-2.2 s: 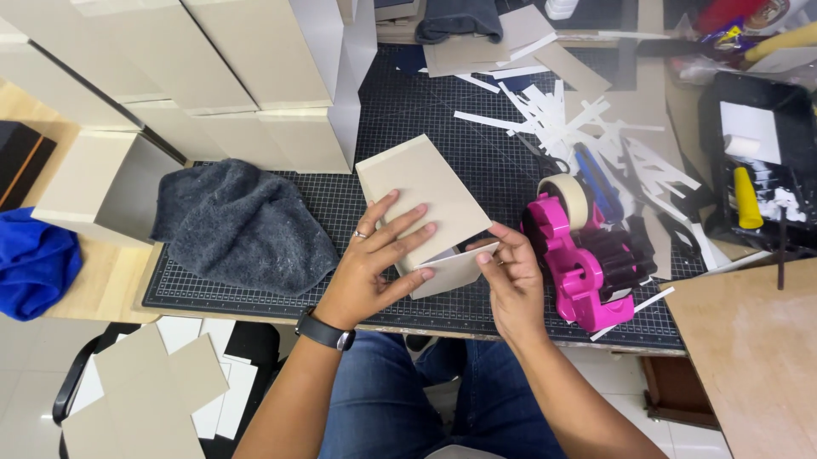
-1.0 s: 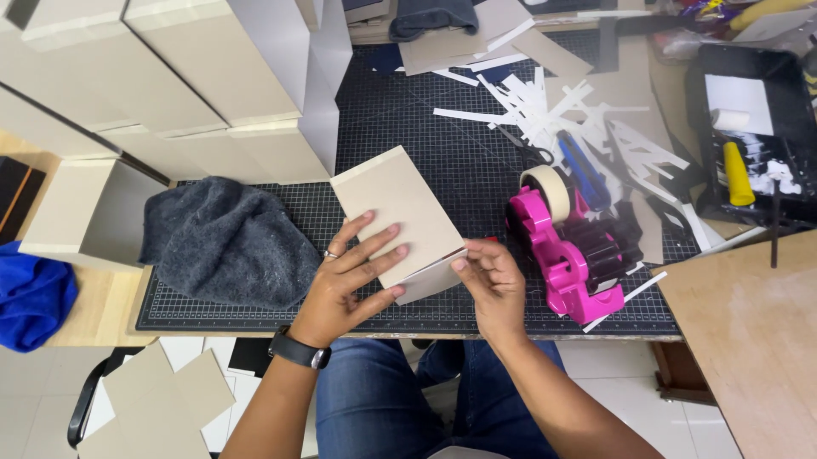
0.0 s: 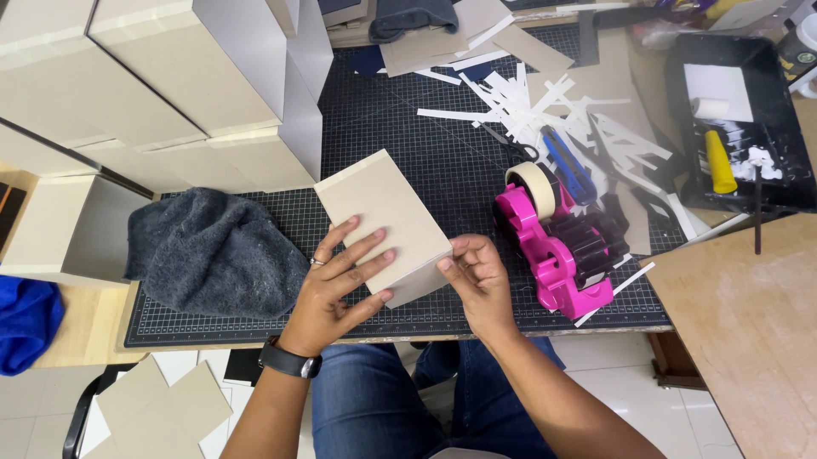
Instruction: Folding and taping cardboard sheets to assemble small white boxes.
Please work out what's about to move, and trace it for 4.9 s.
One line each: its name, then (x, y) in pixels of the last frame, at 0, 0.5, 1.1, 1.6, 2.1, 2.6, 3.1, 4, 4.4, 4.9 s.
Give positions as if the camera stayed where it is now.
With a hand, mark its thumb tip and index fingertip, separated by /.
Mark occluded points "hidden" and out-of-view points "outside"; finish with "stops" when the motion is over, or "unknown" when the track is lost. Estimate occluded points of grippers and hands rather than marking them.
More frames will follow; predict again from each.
left hand: (395, 292)/(397, 256) (396, 290)/(396, 255) (397, 290)/(398, 257) (397, 293)/(397, 260) (399, 290)/(402, 256) (396, 289)/(399, 255) (395, 288)/(399, 253) (397, 289)/(402, 254) (389, 266)/(399, 253) (383, 278)/(399, 255)
right hand: (444, 260)/(453, 245) (443, 258)/(452, 243) (442, 260)/(451, 245) (443, 263)/(451, 248) (441, 259)/(449, 243) (442, 260)/(449, 247) (442, 261)/(449, 247) (443, 262)/(452, 244) (458, 256)/(469, 234) (610, 209)/(588, 207)

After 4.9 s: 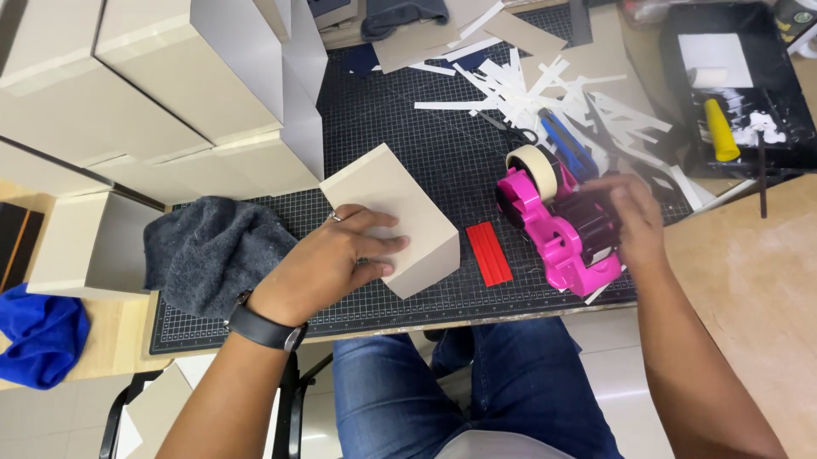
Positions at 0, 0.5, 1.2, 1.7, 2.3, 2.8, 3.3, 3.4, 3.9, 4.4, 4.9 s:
piece of masking tape: hidden (599, 234) (591, 232) (401, 271) (398, 270) (401, 273) (405, 271) (405, 271) (406, 266) (407, 270) hidden
left hand: (393, 273)/(407, 249) (389, 272)/(408, 246) (384, 274)/(404, 246) (376, 254)/(399, 247) (390, 266)/(400, 246) (404, 259)/(397, 246) (404, 260)/(401, 244) (404, 258)/(402, 244) (402, 273)/(403, 243) (404, 279)/(405, 243) (411, 313)/(405, 246)
right hand: (615, 188)/(592, 188) (604, 200)/(590, 191) (589, 216)/(604, 223) (426, 303)/(404, 283) (422, 299)/(401, 278) (415, 293)/(409, 283) (402, 276)/(404, 282) (402, 275)/(403, 281) (403, 273)/(404, 281) (420, 274)/(431, 281) (406, 280)/(431, 286)

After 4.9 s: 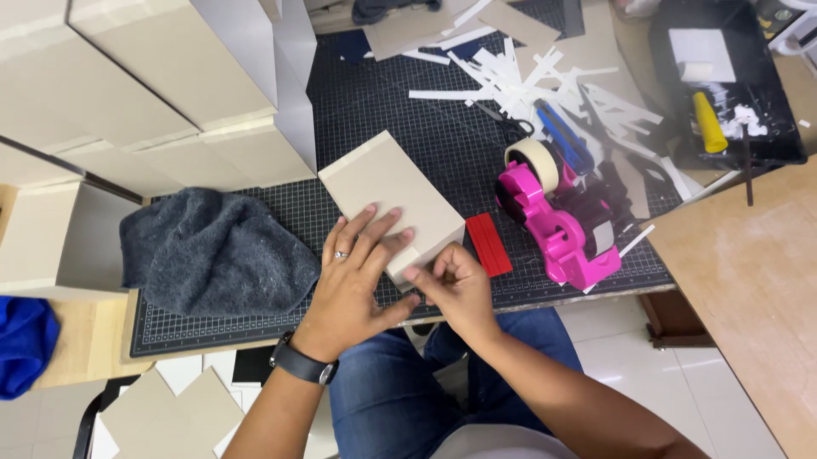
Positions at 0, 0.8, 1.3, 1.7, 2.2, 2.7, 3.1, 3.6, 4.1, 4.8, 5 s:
piece of masking tape: (603, 237) (603, 237) (603, 234) (574, 242) (449, 227) stops
left hand: (416, 304)/(412, 235) (425, 229)/(443, 219) (425, 227)/(443, 211) (422, 226)/(439, 216) (434, 213)/(443, 210) (445, 215)/(443, 211) (451, 215)/(446, 212) (451, 214)/(445, 213) (451, 213)/(444, 215) (435, 226)/(441, 220) (440, 226)/(440, 222)
right hand: (408, 271)/(434, 276) (648, 174)/(646, 177) (601, 233)/(609, 225) (581, 245)/(582, 243) (464, 255)/(449, 241) (461, 255)/(448, 237) (463, 254)/(448, 236) (462, 257)/(448, 239) (463, 255)/(449, 238) (453, 249)/(446, 241) (444, 241)/(445, 242)

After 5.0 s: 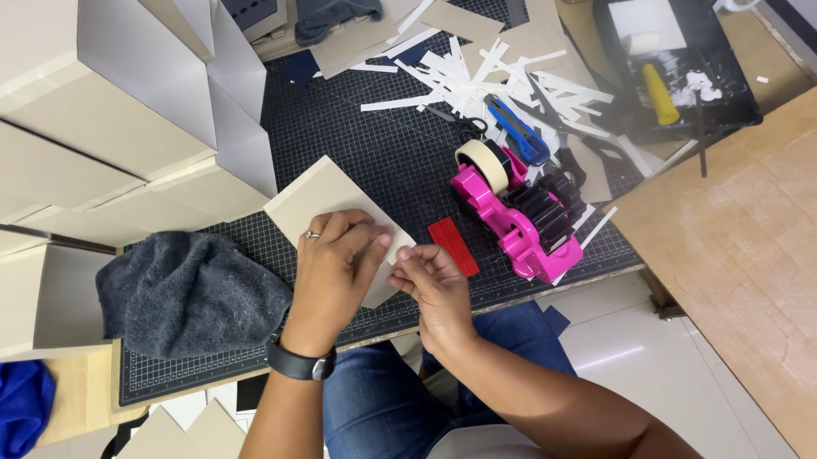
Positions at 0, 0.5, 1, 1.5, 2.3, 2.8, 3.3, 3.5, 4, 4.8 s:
piece of masking tape: hidden hidden hidden hidden hidden (550, 228) (539, 225) (540, 225) (383, 272) (372, 264)
left hand: (387, 243)/(388, 238) (400, 250)/(391, 234) (392, 269)/(388, 240) (390, 275)/(388, 239) (368, 241)/(370, 243) (356, 253)/(370, 246) (355, 250)/(365, 242) (354, 250)/(365, 243) (346, 246)/(362, 241) (357, 254)/(366, 242)
right hand: (401, 255)/(405, 254) (422, 258)/(421, 251) (400, 243)/(399, 241) (396, 259)/(400, 250) (566, 167)/(548, 174) (535, 168)/(535, 179) (545, 205)/(558, 202) (540, 213)/(548, 206) (406, 297)/(392, 282) (395, 287)/(382, 274)

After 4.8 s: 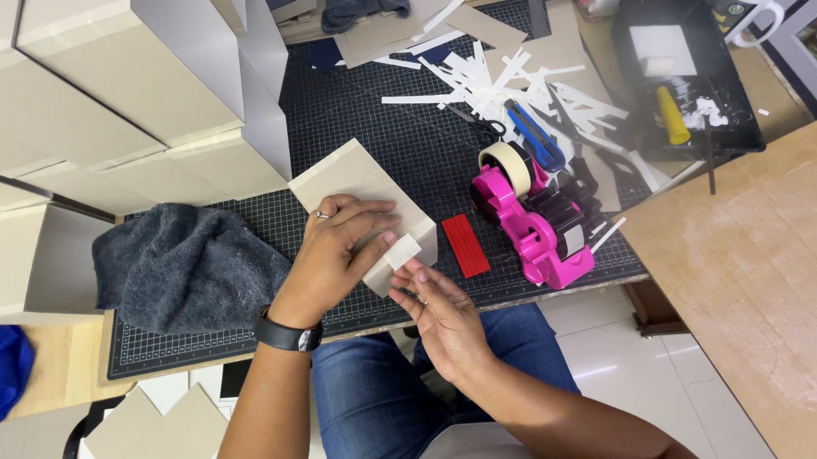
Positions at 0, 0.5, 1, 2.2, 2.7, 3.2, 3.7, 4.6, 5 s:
beige cardboard box: (365, 215) (366, 216) (366, 218) (361, 217) (351, 218) (356, 214) (355, 214) (375, 261) (385, 218)
red plastic squeegee: (465, 245) (465, 245) (465, 245) (472, 253) (423, 245) (381, 264) (394, 253) (547, 222) (462, 265)
left hand: (394, 238)/(401, 227) (401, 241)/(400, 228) (388, 246)/(397, 226) (416, 264)/(399, 226) (410, 278)/(378, 220) (398, 276)/(372, 222) (397, 273)/(327, 205) (383, 295)/(379, 268) (432, 284)/(427, 273)
right hand: (421, 277)/(407, 263) (421, 277)/(407, 265) (433, 273)/(406, 266) (472, 269)/(478, 228) (423, 260)/(420, 218) (384, 281)/(377, 251) (396, 271)/(387, 229) (538, 233)/(553, 183) (454, 285)/(450, 232)

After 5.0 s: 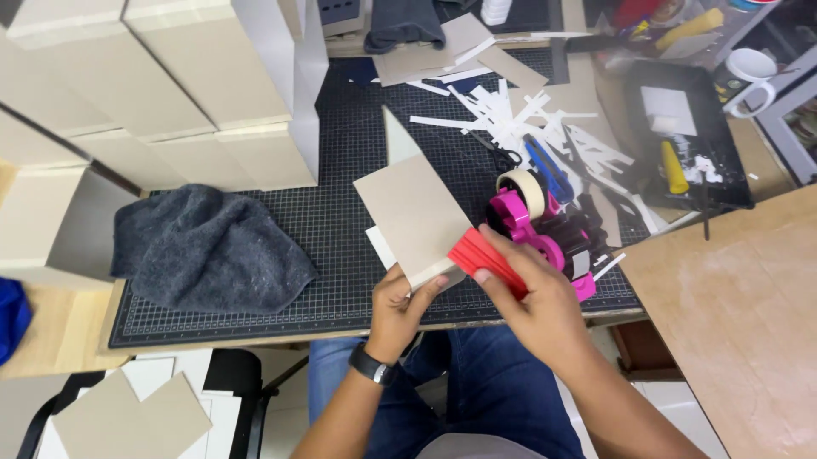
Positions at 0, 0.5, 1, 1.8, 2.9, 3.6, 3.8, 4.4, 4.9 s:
red plastic squeegee: (485, 260) (504, 236) (456, 269) (502, 234) (451, 276) (446, 278) (439, 283) (508, 226) (510, 250)
left hand: (450, 280)/(446, 269) (449, 280)/(446, 265) (448, 280)/(450, 268) (455, 280)/(455, 272) (438, 294)/(443, 286) (438, 293)/(445, 284) (435, 298)/(440, 294) (439, 294)/(441, 293) (437, 291)/(431, 309)
right hand: (475, 278)/(478, 229) (495, 251)/(504, 212) (455, 287)/(456, 248) (500, 250)/(502, 211) (452, 294)/(451, 256) (445, 298)/(442, 254) (436, 303)/(435, 262) (504, 238)/(508, 200) (503, 268)/(529, 223)

